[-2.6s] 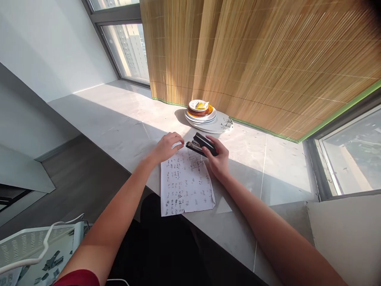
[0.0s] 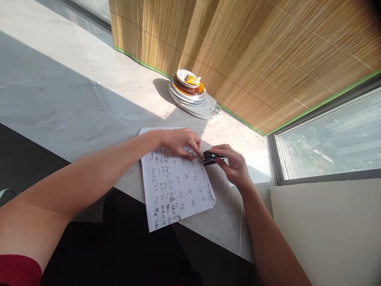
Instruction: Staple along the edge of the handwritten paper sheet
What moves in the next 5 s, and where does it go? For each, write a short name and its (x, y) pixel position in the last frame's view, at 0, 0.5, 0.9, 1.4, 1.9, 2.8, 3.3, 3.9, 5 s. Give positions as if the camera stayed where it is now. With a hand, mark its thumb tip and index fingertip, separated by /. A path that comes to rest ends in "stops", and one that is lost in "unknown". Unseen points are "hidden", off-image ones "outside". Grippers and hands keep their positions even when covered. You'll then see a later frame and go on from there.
black stapler with orange button: (213, 157) (212, 155) (212, 155) (211, 156) (210, 157) (199, 154) (177, 163) stops
handwritten paper sheet: (176, 179) (176, 180) (174, 181) (174, 181) (175, 181) (174, 183) (174, 183) (166, 181) (191, 174)
left hand: (193, 159)/(200, 162) (194, 164)/(201, 155) (194, 167)/(199, 158) (194, 167)/(198, 158) (194, 166)/(197, 155) (181, 90)/(164, 107) (164, 81)/(150, 97) (168, 86)/(153, 99) (169, 88)/(153, 99)
right hand: (216, 157)/(208, 151) (216, 155)/(206, 149) (215, 156)/(206, 150) (213, 157)/(201, 154) (208, 159)/(195, 157) (198, 155)/(200, 145) (191, 132)/(189, 130) (171, 137)/(177, 125) (194, 137)/(201, 128)

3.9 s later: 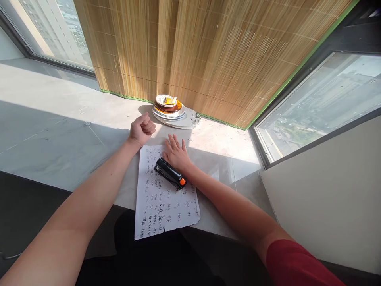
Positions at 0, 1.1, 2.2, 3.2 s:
black stapler with orange button: (170, 173) (170, 173) (193, 168) (193, 153)
handwritten paper sheet: (166, 191) (189, 181) (190, 185) (190, 185)
left hand: (150, 113)/(140, 125) (151, 114)/(140, 125) (177, 151)/(164, 146) (174, 152)/(163, 145)
right hand: (163, 152)/(166, 140) (183, 147)/(188, 138) (187, 174)/(195, 168) (213, 142)/(207, 151)

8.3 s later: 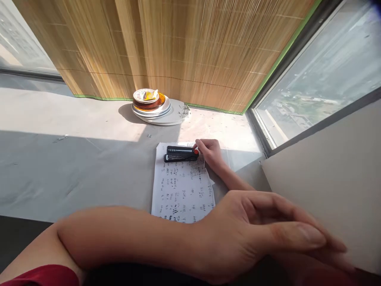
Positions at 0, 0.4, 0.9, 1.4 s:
left hand: (357, 229)/(333, 244) (317, 207)/(323, 228) (316, 206)/(327, 222) (319, 215)/(318, 228)

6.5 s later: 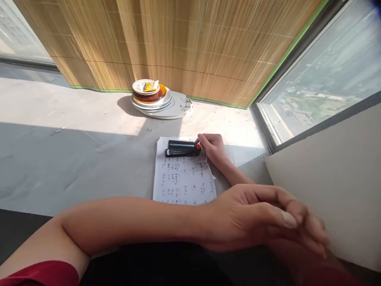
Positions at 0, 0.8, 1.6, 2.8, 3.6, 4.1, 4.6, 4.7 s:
right hand: (199, 134)/(198, 147) (200, 132)/(198, 145) (201, 131)/(199, 146) (201, 131)/(199, 146) (200, 132)/(199, 146) (199, 132)/(198, 146) (196, 135)/(190, 139) (196, 136)/(190, 139)

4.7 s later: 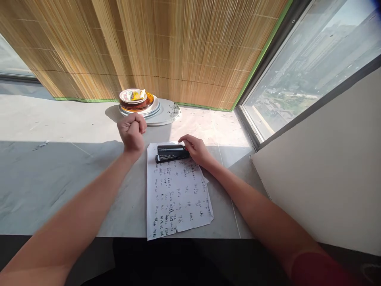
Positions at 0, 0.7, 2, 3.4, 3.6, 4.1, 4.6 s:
black stapler with orange button: (173, 153) (177, 146) (194, 131) (181, 145) stops
small strip of staples: (140, 135) (140, 135) (140, 135) hidden hidden (155, 124) (155, 124)
left hand: (146, 121)/(143, 131) (146, 121)/(150, 120) (185, 156)/(189, 159) (140, 130)/(137, 128) (139, 135)/(139, 133) (153, 126)/(156, 128) (156, 121)/(157, 124)
right hand: (184, 139)/(179, 143) (178, 151)/(176, 144) (197, 132)/(199, 128) (209, 133)/(206, 134) (210, 135)/(207, 135) (209, 138)/(210, 136) (183, 143)/(183, 138)

